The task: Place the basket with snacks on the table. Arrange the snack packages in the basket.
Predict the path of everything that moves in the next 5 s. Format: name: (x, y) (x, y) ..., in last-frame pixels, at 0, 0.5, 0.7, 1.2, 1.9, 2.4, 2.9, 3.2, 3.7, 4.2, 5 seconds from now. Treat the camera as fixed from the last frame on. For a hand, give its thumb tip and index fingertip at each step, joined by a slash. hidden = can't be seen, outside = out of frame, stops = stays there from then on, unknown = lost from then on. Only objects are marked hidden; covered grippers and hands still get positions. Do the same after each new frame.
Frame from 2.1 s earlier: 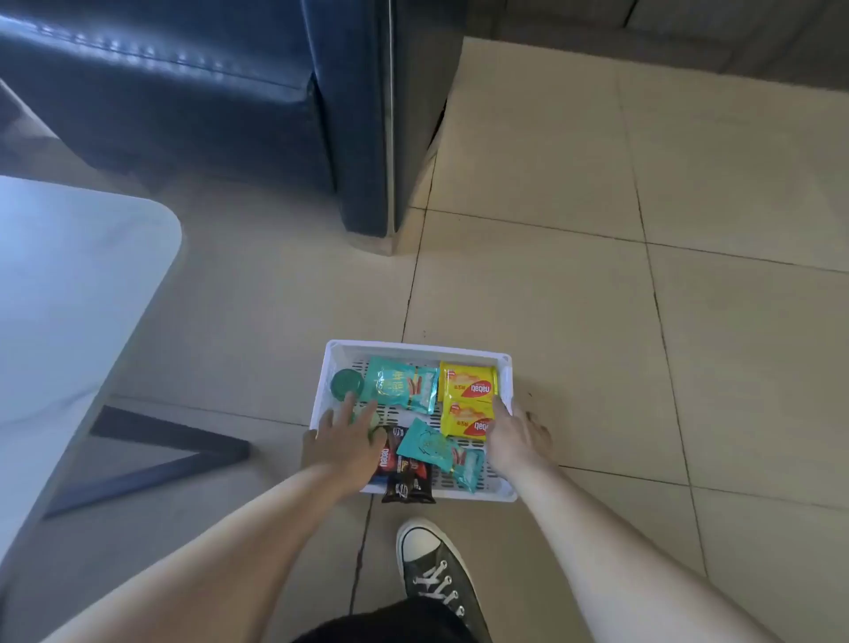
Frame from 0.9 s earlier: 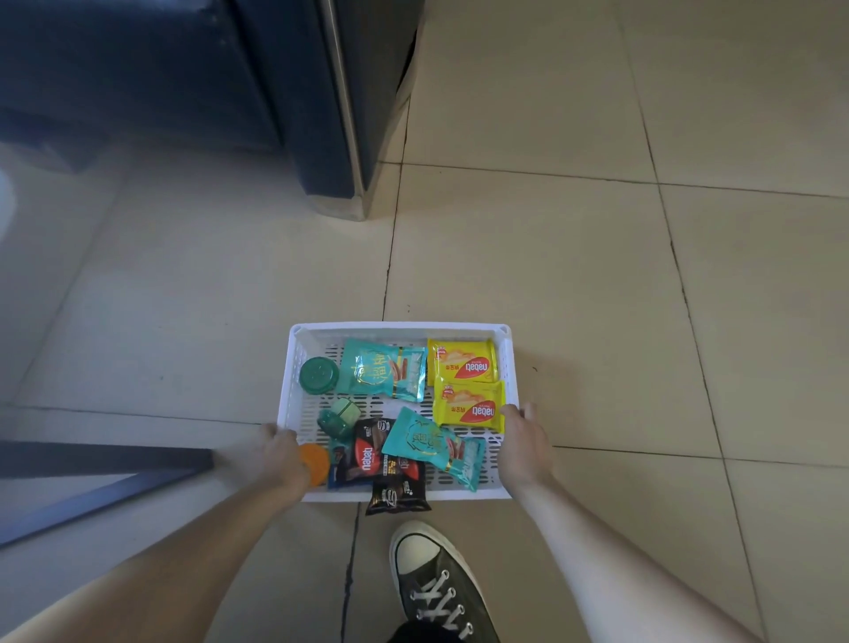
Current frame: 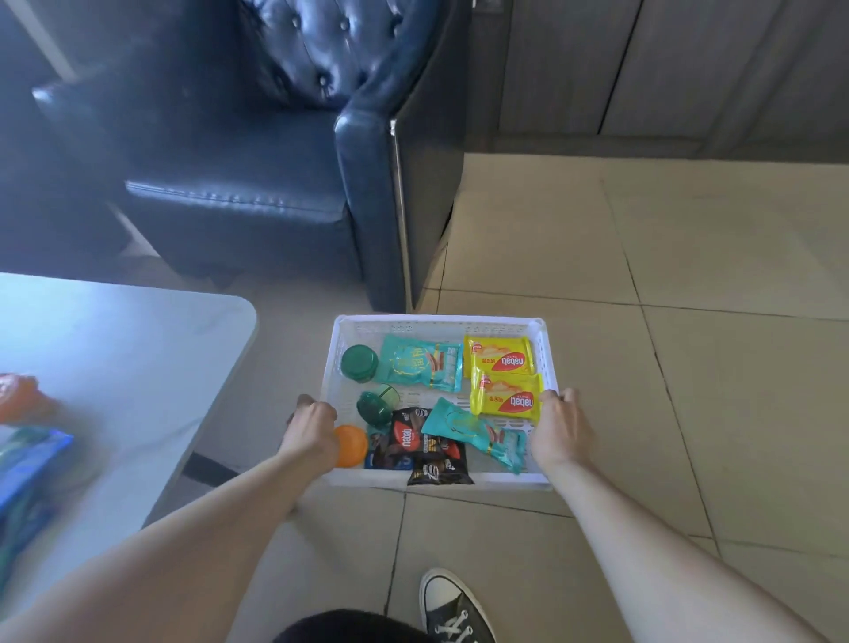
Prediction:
white plastic basket: (439, 402) (402, 371) (341, 355) outside hidden hidden outside outside outside stops
yellow Nabati wafer pack: (507, 396) (492, 341) (446, 311) (161, 326) outside outside outside outside outside outside outside
teal snack pack: (475, 432) (456, 389) (407, 367) (94, 421) outside outside outside stops
black Nabati wafer packs: (424, 447) (390, 415) (324, 402) outside hidden hidden hidden hidden hidden hidden hidden
green jelly cup: (377, 406) (317, 375) (233, 366) outside hidden hidden hidden hidden hidden hidden hidden
green jelly cup: (358, 362) (292, 322) (204, 303) outside hidden hidden hidden hidden hidden hidden hidden
left hand: (316, 441)/(328, 413) (250, 409)/(261, 377) (162, 402)/(170, 368) outside unknown
right hand: (542, 423)/(543, 406) (551, 368)/(546, 353) (495, 332)/(497, 322) (232, 319)/(241, 292) outside outside outside outside outside outside outside

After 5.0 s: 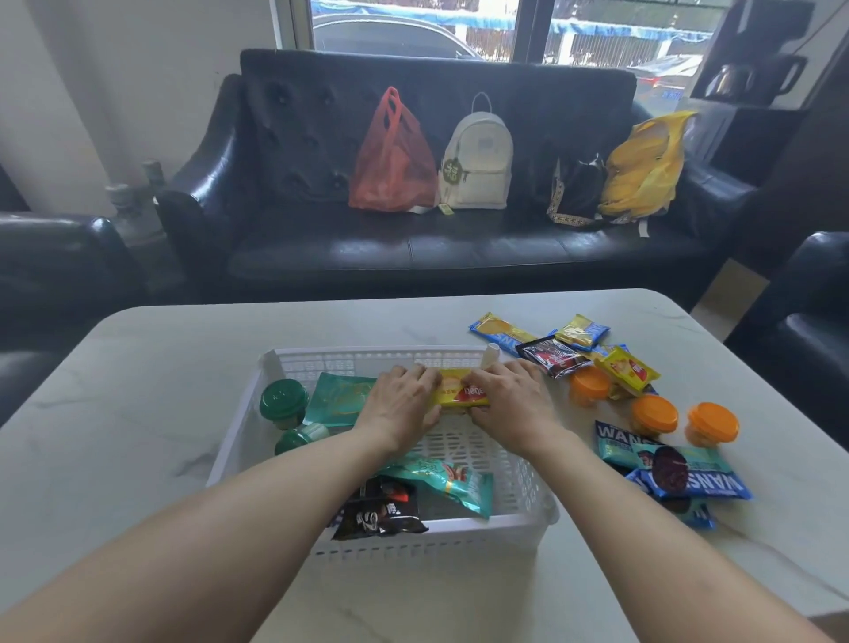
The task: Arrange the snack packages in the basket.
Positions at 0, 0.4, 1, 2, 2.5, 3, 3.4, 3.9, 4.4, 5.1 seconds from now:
teal snack pack: (440, 480) (440, 480) (409, 469) (416, 463) (364, 401) (348, 395) (351, 395) (356, 395) (364, 399) (364, 399)
black Nabati wafer packs: (379, 510) (379, 510) (379, 510) (379, 510) (379, 510) (379, 510) (379, 510) (379, 510) (369, 496) (412, 489)
left hand: (442, 401)/(440, 376) (434, 398)/(437, 370) (346, 401)/(368, 386) (333, 421)/(361, 399) (304, 389)/(340, 366) (330, 392)/(349, 375) (339, 399)/(343, 376) (339, 397)/(343, 370) (343, 395)/(342, 380) (384, 439)/(374, 462)
right hand: (467, 405)/(463, 379) (460, 402)/(461, 376) (398, 483)/(411, 453) (430, 478)/(423, 450) (394, 421)/(387, 397) (373, 398)/(364, 383) (367, 402)/(364, 378) (372, 397)/(382, 398) (349, 465)/(398, 462) (403, 461)/(444, 467)

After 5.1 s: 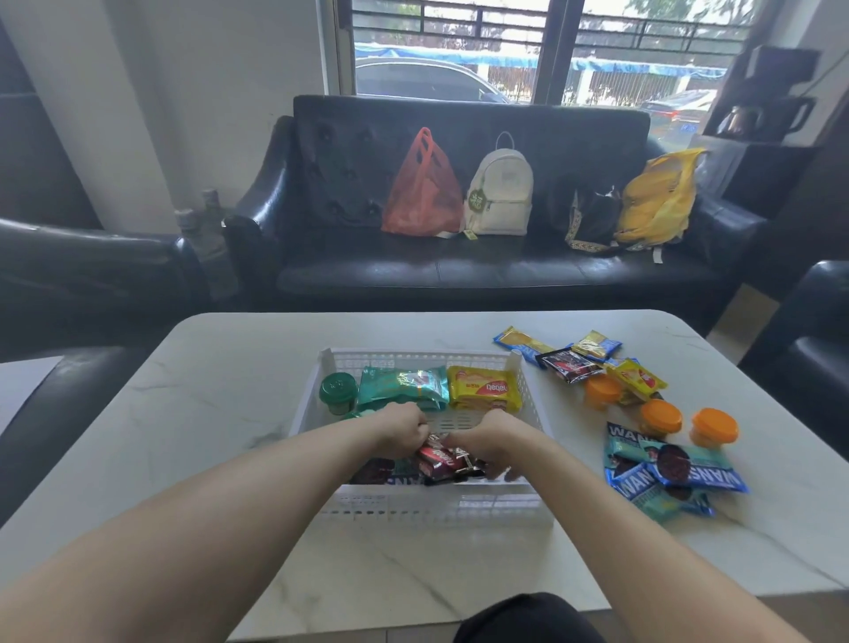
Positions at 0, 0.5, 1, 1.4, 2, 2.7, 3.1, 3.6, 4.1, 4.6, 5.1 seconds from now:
black Nabati wafer packs: (448, 460) (470, 444) (479, 445) (483, 440) (489, 422) (490, 416) (524, 409) stops
green jelly cup: (360, 430) (360, 430) (360, 430) (360, 430) (360, 430) (359, 425) (359, 422) (364, 417) (384, 414) (396, 412) (393, 414)
blue WANS cookie pack: (385, 472) (385, 472) (385, 472) (385, 472) (385, 472) (385, 472) (385, 472) (393, 467) (394, 466) (407, 467) (409, 467)
left hand: (424, 423)/(414, 443) (427, 434)/(430, 430) (452, 423)/(439, 409) (455, 421)/(435, 408) (431, 408)/(434, 411) (393, 400)/(395, 409) (373, 397)/(362, 390) (369, 435)/(370, 402) (392, 431)/(405, 392) (410, 419)/(414, 392) (398, 429)/(389, 395)
right hand: (441, 438)/(474, 447) (466, 423)/(474, 414) (472, 429)/(475, 406) (487, 464)/(466, 414) (505, 438)/(484, 405) (472, 437)/(473, 398) (423, 447)/(415, 431) (408, 467)/(408, 442) (412, 471)/(407, 446) (423, 472)/(417, 445) (428, 473)/(422, 447)

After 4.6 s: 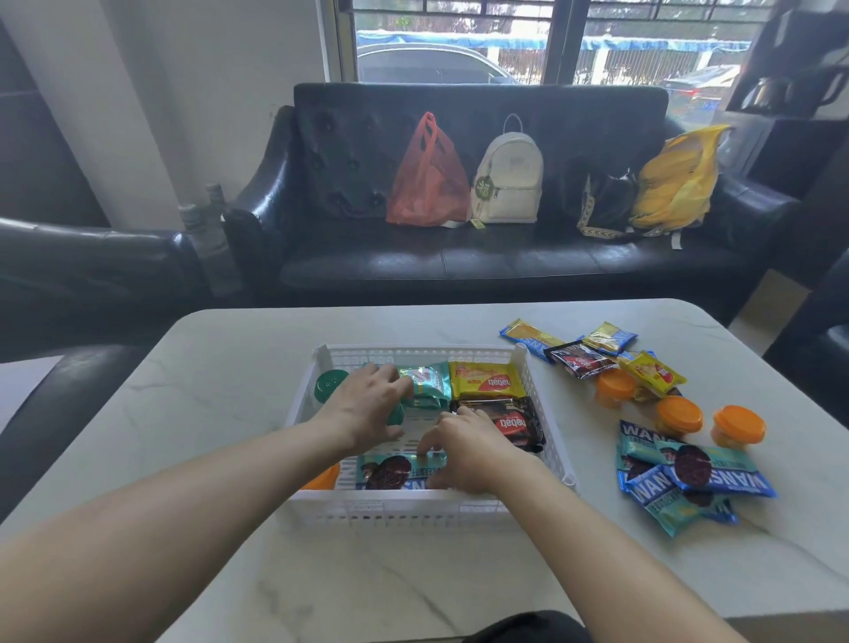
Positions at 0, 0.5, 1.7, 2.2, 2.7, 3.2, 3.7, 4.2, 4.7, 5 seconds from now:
green jelly cup: (390, 414) (387, 415) (435, 416) stops
green jelly cup: (330, 386) hidden (337, 389) (335, 407) (377, 416) (386, 414) stops
blue WANS cookie pack: (402, 472) (405, 472) (412, 471) (412, 471) (412, 471) (412, 471) (433, 470) (471, 469) (499, 471) (503, 474)
left hand: (408, 420)/(412, 391) (394, 430)/(386, 394) (343, 403)/(330, 376) (336, 418)/(326, 396) (383, 423)/(372, 398) (394, 422)/(385, 393) (409, 478)/(387, 495) (452, 486)/(441, 492) (491, 492)/(476, 501) (497, 455)/(476, 469)
right hand: (420, 476)/(415, 446) (426, 477)/(420, 449) (445, 409)/(437, 391) (440, 420)/(429, 397) (434, 421)/(428, 396) (434, 419)/(429, 396) (468, 433)/(453, 443) (509, 468)/(496, 479) (523, 477)/(552, 506) (523, 454)/(523, 466)

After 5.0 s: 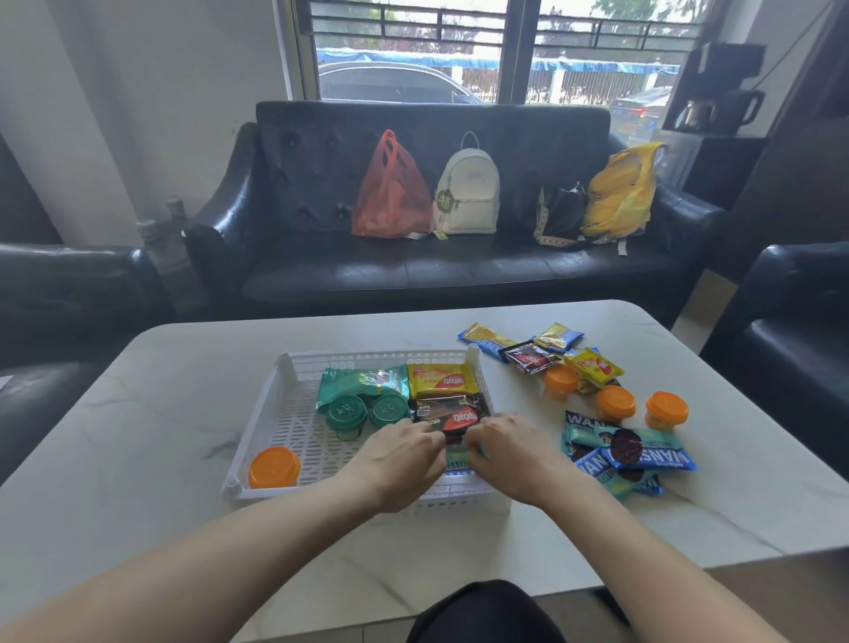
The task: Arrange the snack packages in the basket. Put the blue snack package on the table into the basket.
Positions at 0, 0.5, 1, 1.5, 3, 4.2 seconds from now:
stack of blue WANS cookie packs: (624, 452) (624, 452) (616, 457) (622, 459) (598, 446) (594, 469)
left hand: (446, 444)/(429, 459) (530, 426)/(523, 434) (608, 480)/(586, 458) (615, 502)/(597, 423) (606, 449)/(600, 407) (610, 504)/(596, 440)
right hand: (472, 443)/(473, 455) (550, 425)/(557, 417) (668, 472)/(676, 461) (679, 459)/(690, 450) (649, 437)/(656, 435) (636, 449)/(648, 454)

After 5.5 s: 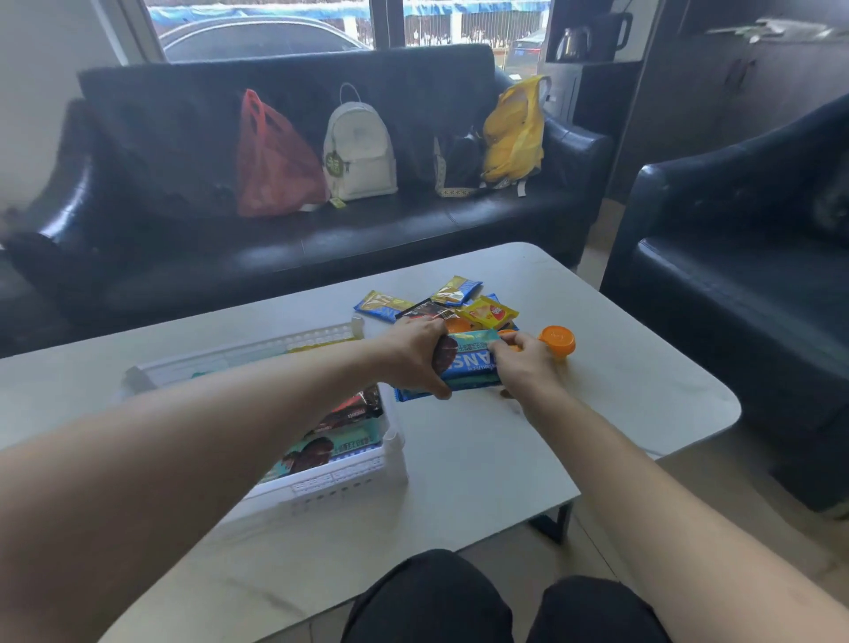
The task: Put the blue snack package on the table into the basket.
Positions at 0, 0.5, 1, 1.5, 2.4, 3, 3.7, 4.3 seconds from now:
stack of blue WANS cookie packs: (460, 362) (385, 364) (336, 401) (337, 422) (312, 443) (322, 440) stops
left hand: (452, 390)/(444, 344) (368, 403)/(357, 353) (322, 446)/(317, 386) (325, 459)/(327, 401) (274, 426)/(243, 459) (290, 439)/(269, 451) (297, 439)/(283, 450) (303, 434)/(293, 448)
right hand: (492, 336)/(491, 340) (412, 336)/(413, 339) (359, 376)/(361, 383) (355, 398)/(368, 377) (336, 423)/(337, 412) (351, 397)/(355, 382) (363, 409)/(358, 407) (340, 399)/(342, 386)

